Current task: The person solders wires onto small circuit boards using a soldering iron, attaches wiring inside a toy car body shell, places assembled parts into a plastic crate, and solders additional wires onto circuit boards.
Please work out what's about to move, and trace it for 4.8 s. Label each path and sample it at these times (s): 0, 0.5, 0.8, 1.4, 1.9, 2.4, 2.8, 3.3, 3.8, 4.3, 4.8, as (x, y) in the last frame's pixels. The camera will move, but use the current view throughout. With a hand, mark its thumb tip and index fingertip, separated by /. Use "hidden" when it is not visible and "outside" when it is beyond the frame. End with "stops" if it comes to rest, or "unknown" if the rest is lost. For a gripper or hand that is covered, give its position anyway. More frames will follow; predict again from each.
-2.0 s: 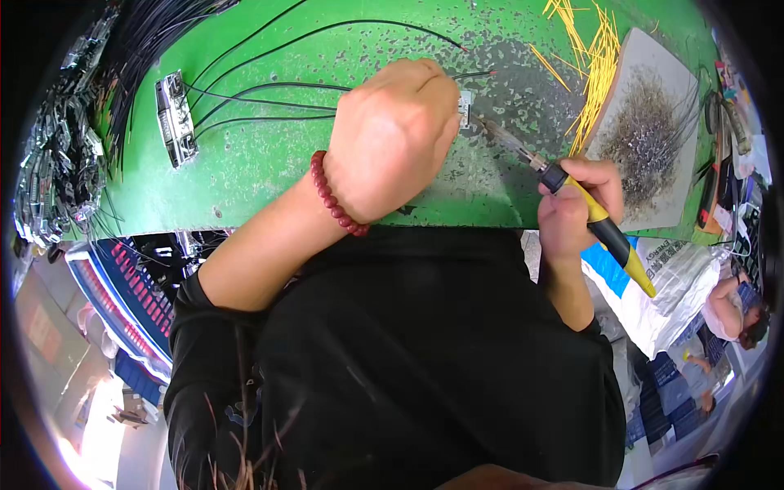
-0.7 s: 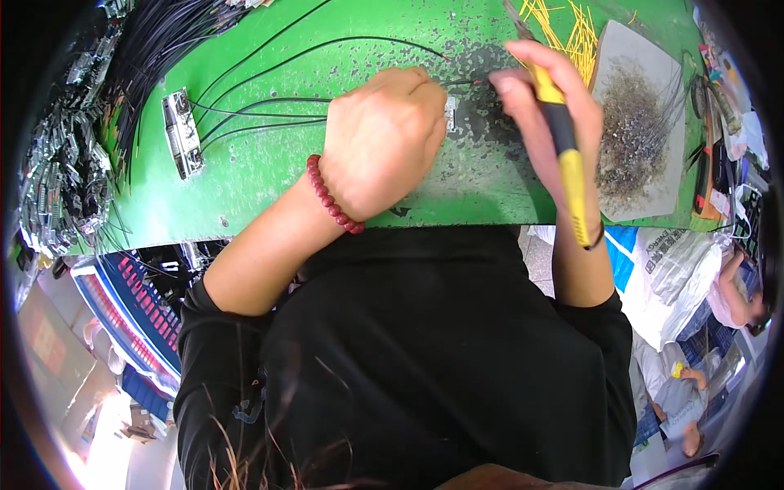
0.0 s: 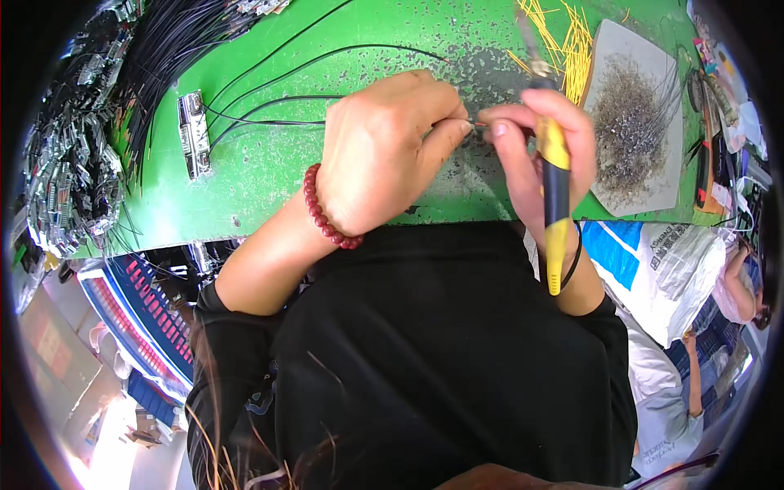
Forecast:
yellow and black soldering iron: (554, 165) (556, 163) (567, 158) (554, 160) (626, 178) (673, 229) (673, 231) (656, 224) (576, 175) stops
chrome toy grille with black wires: (194, 135) (196, 133) (196, 133) (198, 135) (200, 125) (234, 105) (243, 103) (212, 111) (195, 125) stops
left hand: (455, 127)/(449, 119) (453, 131)/(449, 131) (449, 133)/(447, 132) (454, 141)/(449, 139) (441, 108)/(440, 108) (419, 111)/(422, 110) (420, 110)/(421, 111) (433, 108)/(431, 108) (435, 106)/(428, 107) stops
right hand: (492, 126)/(518, 95) (495, 133)/(521, 98) (502, 138)/(530, 98) (483, 137)/(517, 100) (631, 182)/(614, 121) (667, 198)/(671, 194) (668, 201)/(669, 197) (652, 201)/(651, 190) (552, 158)/(554, 144) (543, 157)/(546, 143) (552, 158)/(555, 142)

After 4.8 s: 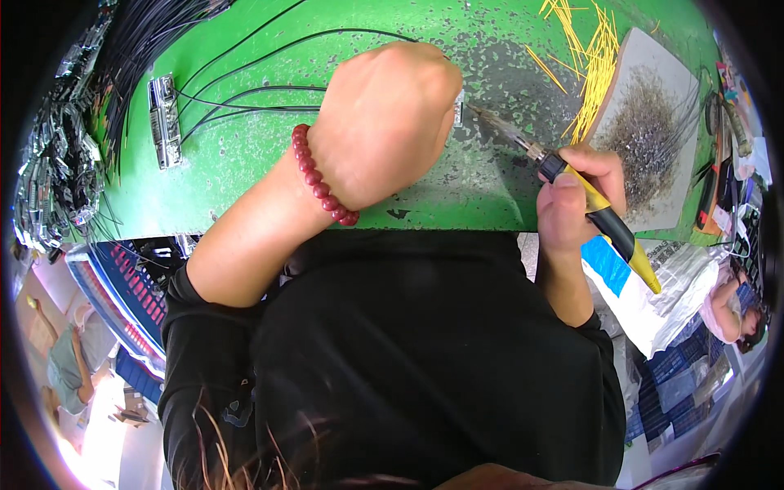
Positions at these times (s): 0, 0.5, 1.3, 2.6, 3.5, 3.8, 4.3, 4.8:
yellow and black soldering iron: (582, 194) (578, 193) (589, 202) (529, 137) (562, 159) (566, 157) (498, 137) (493, 145)
chrome toy grille with black wires: (164, 121) (166, 121) (159, 122) (141, 133) (144, 137) (145, 135) (148, 135) (158, 134)
small white circuit board: (458, 109) (458, 109) (458, 109) (458, 109) (458, 109) (458, 109) (442, 118) hidden
left hand: (436, 97)/(425, 99) (437, 94)/(423, 96) (436, 102)/(428, 99) (385, 107)/(388, 99) (435, 115)/(433, 108) (432, 119)/(427, 117) (418, 130)/(422, 121) (437, 137)/(441, 129)
right hand: (562, 175)/(566, 155) (549, 170)/(558, 155) (573, 192)/(582, 165) (459, 106)/(481, 63) (484, 118)/(521, 81) (482, 122)/(525, 87) (470, 129)/(443, 97) (463, 129)/(457, 94)

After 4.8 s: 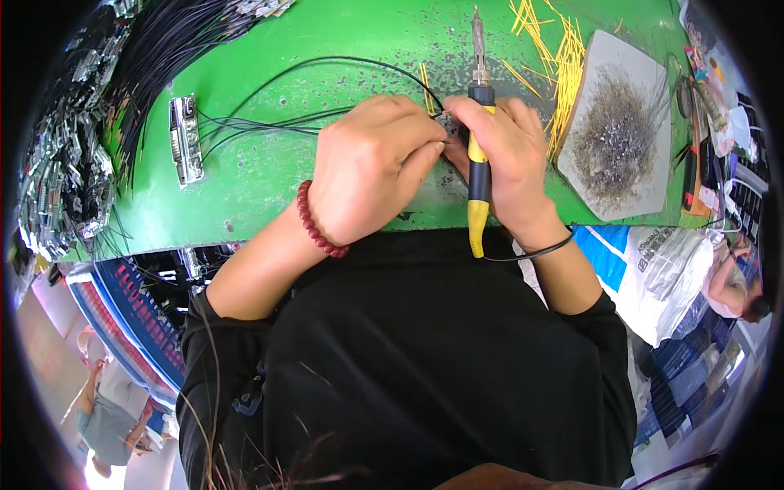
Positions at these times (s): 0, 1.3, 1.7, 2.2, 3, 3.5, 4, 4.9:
yellow and black soldering iron: (479, 147) (654, 225) (632, 228) (550, 208) (554, 210) (556, 207) stops
chrome toy grille with black wires: (185, 140) (232, 125) (202, 136) (195, 139) (195, 141) (197, 139) (201, 135) (203, 134)
left hand: (430, 143)/(434, 136) (413, 136)/(414, 131) (429, 135)/(427, 132) (430, 133)/(429, 131) (430, 132)/(429, 131) (429, 127)/(430, 122) (433, 125)/(423, 119) (437, 123)/(427, 117)
right hand: (453, 137)/(445, 106) (651, 202)/(652, 196) (630, 216)/(623, 197) (529, 192)/(536, 177) stops

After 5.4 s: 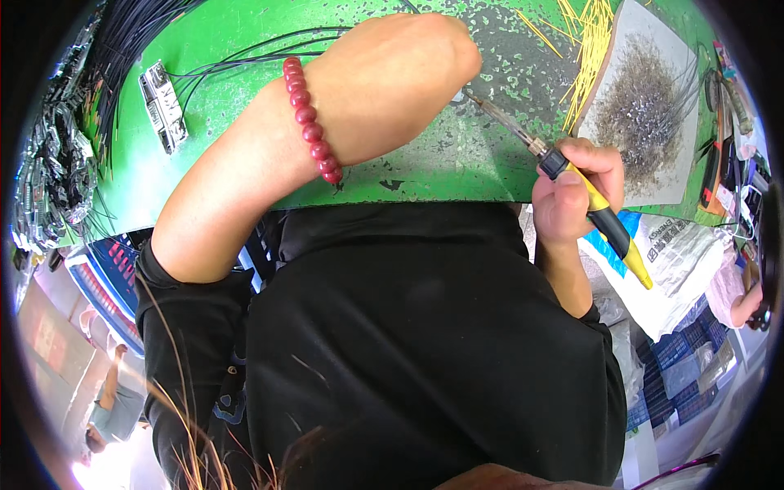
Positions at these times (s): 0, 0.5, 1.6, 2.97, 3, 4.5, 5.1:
yellow and black soldering iron: (578, 189) (560, 135) (543, 139) (595, 177) (594, 176) (582, 173) (578, 170)
right hand: (565, 170)/(569, 151) (518, 88)/(528, 57) (487, 97)/(505, 69) (582, 158)/(577, 96) (580, 159)/(576, 102) (560, 159)/(570, 134) (549, 148)/(563, 131)

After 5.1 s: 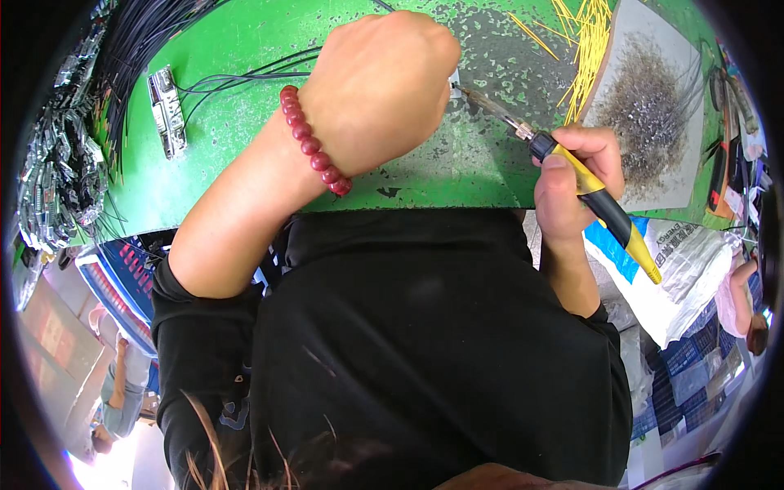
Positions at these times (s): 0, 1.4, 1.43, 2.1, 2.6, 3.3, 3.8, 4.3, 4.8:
yellow and black soldering iron: (576, 174) (585, 179) (585, 176) (574, 156) hidden outside outside outside outside
black toy car body shell: hidden hidden hidden hidden (512, 2) (474, 63) (468, 67) (473, 67) outside
right hand: (545, 153)/(560, 135) (553, 156)/(576, 131) (556, 155)/(580, 128) (543, 125)/(543, 104) unknown

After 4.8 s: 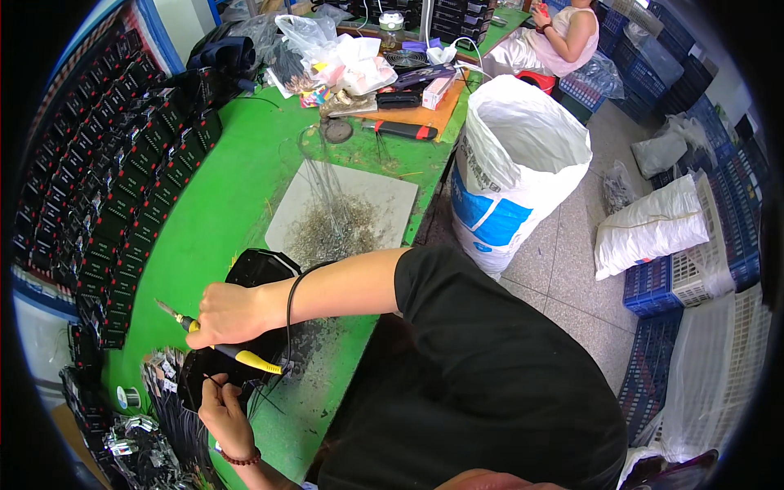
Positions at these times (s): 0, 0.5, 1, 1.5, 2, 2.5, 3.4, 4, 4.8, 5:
yellow and black soldering iron: (220, 345) (244, 330) (299, 340) (299, 324) (330, 330) (306, 348) (303, 343) (304, 347) stops
left hand: (223, 386)/(224, 380) (246, 367)/(246, 362) (280, 372)/(276, 371) (283, 369)/(277, 362) (277, 383)/(275, 380) (280, 373)/(276, 375) stops
right hand: (209, 340)/(211, 334) (224, 330)/(217, 331) (290, 355)/(281, 352) (299, 339)/(288, 344) (322, 342)/(307, 344) (297, 359)/(284, 359) (295, 357)/(280, 350) (293, 359)/(279, 355) (290, 359)/(274, 346) (297, 354)/(278, 357)

